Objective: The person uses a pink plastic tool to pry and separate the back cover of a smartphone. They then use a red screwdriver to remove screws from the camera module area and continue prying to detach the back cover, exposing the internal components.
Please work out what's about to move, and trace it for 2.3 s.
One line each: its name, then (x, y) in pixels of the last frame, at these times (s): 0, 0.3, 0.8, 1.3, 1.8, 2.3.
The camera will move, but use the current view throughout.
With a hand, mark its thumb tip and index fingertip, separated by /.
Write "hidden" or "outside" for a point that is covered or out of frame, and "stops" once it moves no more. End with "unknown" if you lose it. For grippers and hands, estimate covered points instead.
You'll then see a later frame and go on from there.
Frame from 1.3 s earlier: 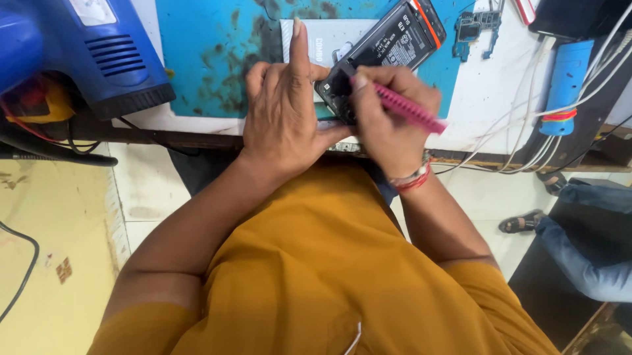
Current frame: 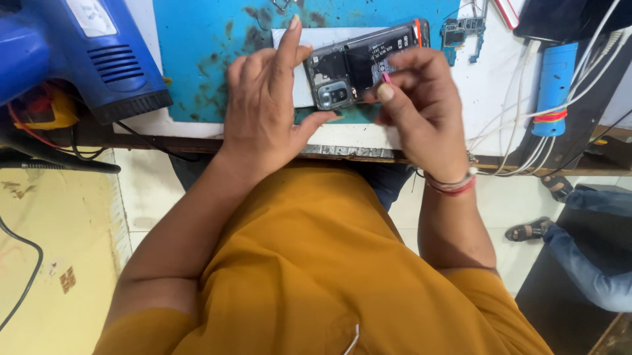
pink pry tool: (387, 78) (434, 81) (427, 73) (423, 70) hidden hidden
right hand: (387, 88)/(397, 68) (347, 68)/(337, 60) (347, 66)/(329, 62) stops

